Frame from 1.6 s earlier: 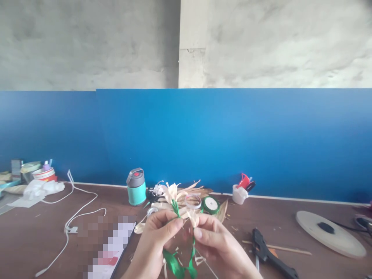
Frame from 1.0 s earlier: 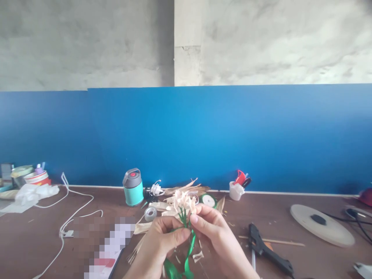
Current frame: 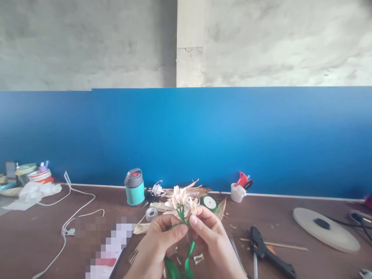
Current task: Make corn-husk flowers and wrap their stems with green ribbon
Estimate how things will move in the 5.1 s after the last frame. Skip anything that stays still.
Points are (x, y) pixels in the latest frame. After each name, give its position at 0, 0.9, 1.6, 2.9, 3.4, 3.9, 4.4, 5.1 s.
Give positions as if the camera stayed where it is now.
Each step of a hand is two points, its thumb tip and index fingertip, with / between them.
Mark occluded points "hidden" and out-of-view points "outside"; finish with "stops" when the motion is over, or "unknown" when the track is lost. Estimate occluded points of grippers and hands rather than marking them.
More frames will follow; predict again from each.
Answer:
corn-husk flower sprig on wire stem: (182, 205) (179, 204) (180, 201) (171, 200) (187, 211) (192, 214) (189, 214) (188, 213)
green ribbon: (186, 266) (178, 266) (177, 265) (184, 262) (186, 263) stops
left hand: (188, 223)/(179, 237) (185, 220)/(182, 234) (182, 216)/(185, 229) (181, 214)/(175, 225) (194, 231)/(183, 239) (196, 243)/(189, 246) (197, 242)/(186, 240) (191, 237)/(187, 243)
right hand: (191, 216)/(194, 219) (180, 231)/(181, 244) (186, 227)/(188, 242) (200, 231)/(205, 237) (189, 229)/(189, 234) (195, 230)/(196, 235) (192, 229)/(194, 236) (189, 225)/(197, 236)

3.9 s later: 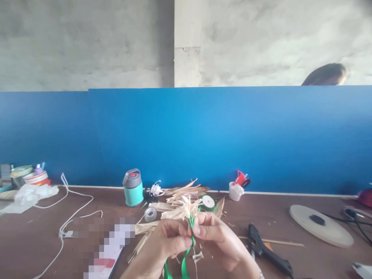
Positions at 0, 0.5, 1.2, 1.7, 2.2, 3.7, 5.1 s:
left hand: (194, 241)/(187, 245) (195, 240)/(184, 239) (189, 236)/(185, 242) (193, 238)/(181, 241) (192, 237)/(185, 245) (192, 240)/(181, 249) (192, 248)/(182, 248)
right hand: (193, 229)/(194, 234) (190, 228)/(192, 235) (187, 224)/(195, 235) (187, 224)/(191, 237) (184, 225)/(196, 234) (185, 228)/(193, 236) (190, 239)/(188, 242)

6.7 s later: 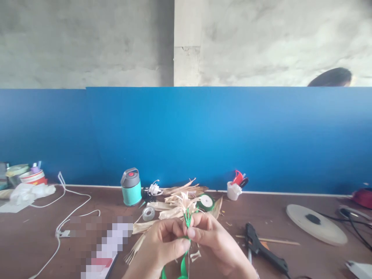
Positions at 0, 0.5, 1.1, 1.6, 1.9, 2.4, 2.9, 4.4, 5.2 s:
corn-husk flower sprig on wire stem: (188, 212) (188, 212) (188, 210) (188, 210) (192, 210) (193, 211) (190, 208) (177, 199) (182, 201)
left hand: (193, 243)/(180, 246) (189, 243)/(176, 246) (190, 238)/(180, 249) (190, 240)/(182, 249) (191, 239)/(185, 249) (190, 244)/(185, 244) (189, 234)/(178, 244) (179, 217)/(174, 226) (185, 225)/(178, 234)
right hand: (189, 233)/(186, 237) (188, 235)/(187, 241) (180, 229)/(190, 239) (189, 240)/(187, 233) (191, 238)/(189, 236) (192, 241)/(192, 242) (184, 230)/(190, 234) (193, 207)/(197, 211) (186, 216)/(191, 218)

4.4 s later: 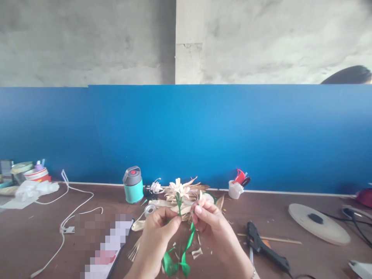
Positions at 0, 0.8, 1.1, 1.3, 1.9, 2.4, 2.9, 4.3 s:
corn-husk flower sprig on wire stem: (179, 198) (185, 200) (183, 199) (184, 201) (186, 203) (185, 205) (193, 212) (188, 202)
green ribbon: (181, 262) (184, 262) (184, 262) (184, 262) (187, 263) (189, 263) (188, 263) (185, 260)
left hand: (181, 216)/(177, 224) (187, 223)/(180, 232) (185, 222)/(179, 230) (186, 224)/(180, 232) (190, 226)/(183, 234) (193, 228)/(183, 236) (195, 235)/(183, 239) (189, 224)/(184, 232)
right hand: (195, 205)/(200, 210) (188, 214)/(193, 217) (193, 216)/(197, 219) (193, 217)/(196, 220) (190, 221)/(192, 220) (190, 227)/(192, 220) (191, 235)/(191, 231) (185, 222)/(188, 222)

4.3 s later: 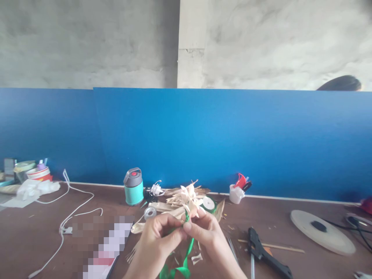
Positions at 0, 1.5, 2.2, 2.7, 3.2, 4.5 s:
corn-husk flower sprig on wire stem: (189, 205) (190, 209) (193, 212) (196, 218) (192, 211) (197, 221)
green ribbon: (184, 264) (178, 259) (184, 267) (189, 271) (185, 264) (187, 272)
left hand: (189, 227)/(184, 235) (188, 230)/(183, 240) (194, 239)/(183, 243) (195, 251)/(185, 256) (188, 237)/(185, 239) (190, 262)/(187, 255)
right hand: (185, 225)/(188, 225) (190, 221)/(189, 222) (192, 235)/(191, 235) (197, 250)/(197, 255) (187, 231)/(190, 236) (197, 257)/(193, 249)

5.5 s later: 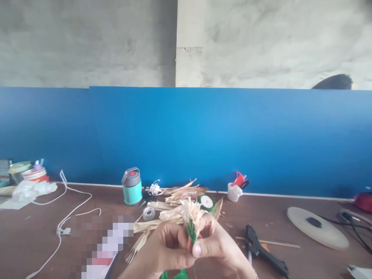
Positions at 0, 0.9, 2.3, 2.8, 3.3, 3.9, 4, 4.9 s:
corn-husk flower sprig on wire stem: (192, 219) (189, 214) (174, 202) (170, 206) (171, 198) (170, 201) (170, 202) (174, 203)
green ribbon: (181, 274) (180, 272) (173, 265) (164, 265) (171, 261) (180, 264) (180, 264) (172, 262)
left hand: (195, 261)/(188, 257) (193, 244)/(184, 250) (183, 222)/(177, 235) (180, 229)/(175, 234) (180, 222)/(175, 228) (185, 222)/(183, 228) (186, 221)/(183, 227) (182, 226)/(175, 237)
right hand: (195, 256)/(193, 247) (192, 242)/(193, 238) (185, 227)/(180, 243) (183, 238)/(178, 248) (179, 226)/(180, 237) (183, 222)/(180, 233) (185, 223)/(181, 233) (181, 232)/(183, 237)

